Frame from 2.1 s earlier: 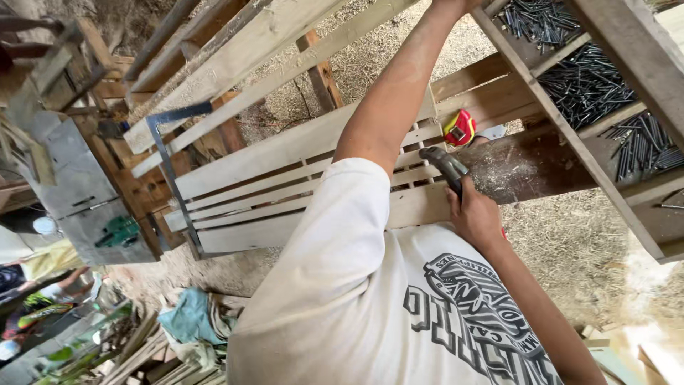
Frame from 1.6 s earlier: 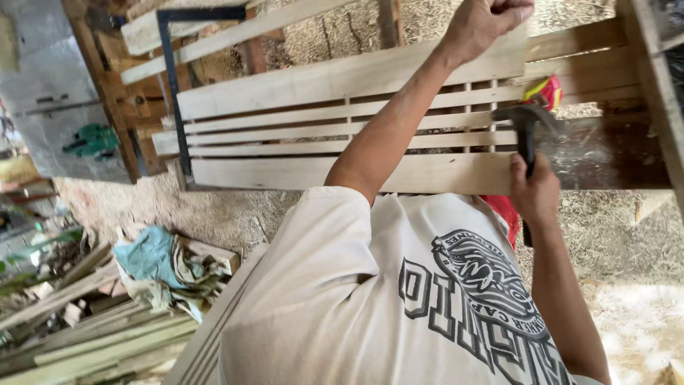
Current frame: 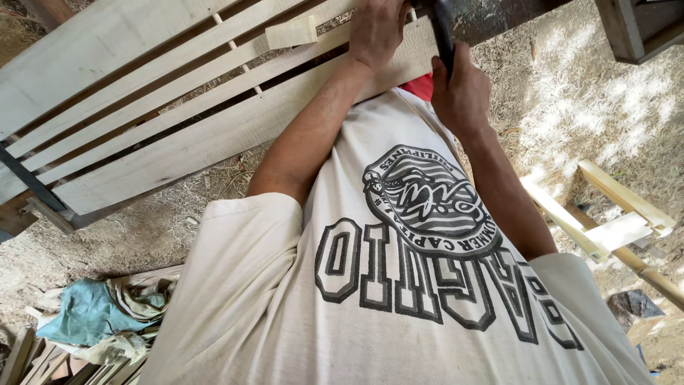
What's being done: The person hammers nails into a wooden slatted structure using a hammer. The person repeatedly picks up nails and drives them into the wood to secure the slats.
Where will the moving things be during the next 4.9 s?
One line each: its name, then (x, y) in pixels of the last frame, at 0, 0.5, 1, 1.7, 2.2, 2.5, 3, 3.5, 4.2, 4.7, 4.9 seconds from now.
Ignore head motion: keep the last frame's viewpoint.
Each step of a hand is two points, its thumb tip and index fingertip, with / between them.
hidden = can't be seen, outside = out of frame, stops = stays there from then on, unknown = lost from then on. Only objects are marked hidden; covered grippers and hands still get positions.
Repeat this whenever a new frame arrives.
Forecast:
black claw hammer: (444, 37) (444, 39) (446, 24) outside outside outside outside outside outside outside outside
small pale wooden block: (291, 33) (291, 33) (291, 33) (272, 57) (263, 128) (234, 157) (277, 137) (293, 111) (261, 107) (254, 75) (209, 94)
left hand: outside (392, 22)/(388, 2) (383, 5)/outside (307, 17)/(294, 18) (252, 121)/(255, 109) (206, 162)/(218, 138) (243, 113)/(245, 111) (264, 80)/(265, 80) (256, 86)/(236, 90) (313, 70)/(282, 46) (280, 86)/(248, 66)
right hand: (437, 63)/(450, 53) (440, 56)/(452, 47) (456, 49)/(469, 48) outside outside outside outside outside outside outside (477, 17)/(492, 25)

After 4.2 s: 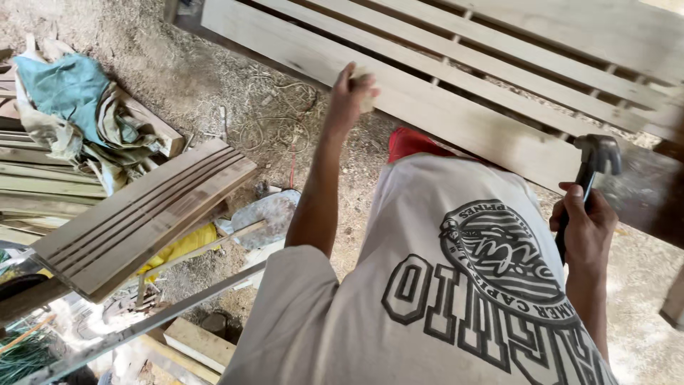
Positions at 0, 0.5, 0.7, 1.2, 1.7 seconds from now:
black claw hammer: (582, 190) (584, 206) (573, 211) (498, 209) (477, 187)
small pale wooden block: (364, 92) (411, 90) (380, 76) (342, 45) (333, 29)
left hand: (371, 78)/(353, 67) (413, 113)/(413, 77) (384, 97)/(382, 62) (338, 62)/(339, 32) (332, 45)/(334, 17)
right hand: (581, 184)/(567, 187) (592, 190)/(561, 197) (543, 199)/(546, 215) (491, 191)/(485, 201) (467, 175)/(463, 185)

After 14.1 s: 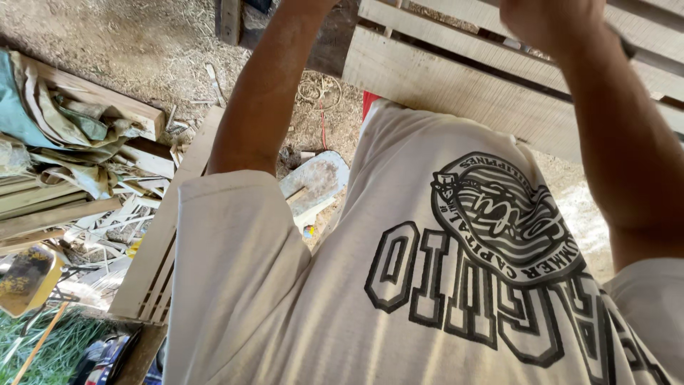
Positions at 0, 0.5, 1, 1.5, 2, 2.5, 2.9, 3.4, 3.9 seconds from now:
black claw hammer: hidden (531, 103) (492, 166) (430, 161) (381, 140) (386, 136) (486, 178) (532, 143) (529, 157)

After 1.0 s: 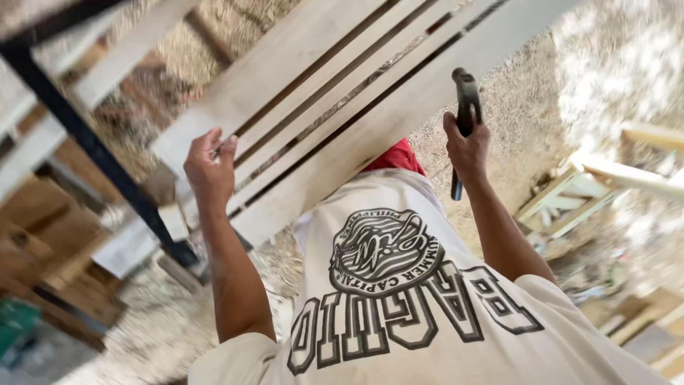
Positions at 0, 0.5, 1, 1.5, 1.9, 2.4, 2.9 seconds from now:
black claw hammer: (464, 126) (433, 172) (384, 202) (385, 195) (493, 130) (479, 77) (486, 88)
wooden toolbox with nail compartments: hidden hidden hidden outside outside outside (107, 53)
left hand: (232, 140)/(216, 131) outside unknown
right hand: (451, 116)/(458, 126) (429, 146)/(425, 161) (396, 173)/(383, 185) (400, 175)/(390, 189) (471, 123)/(475, 137) (468, 78)/(478, 90) (469, 67)/(477, 83)

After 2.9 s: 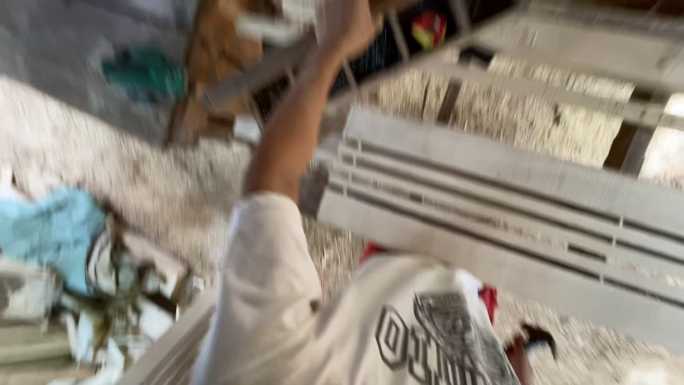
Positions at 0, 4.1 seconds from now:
black claw hammer: (527, 344) (445, 172)
left hand: (395, 24)/(376, 2) (422, 137)/(422, 139)
right hand: (531, 316)/(524, 333) (437, 189)/(449, 196)

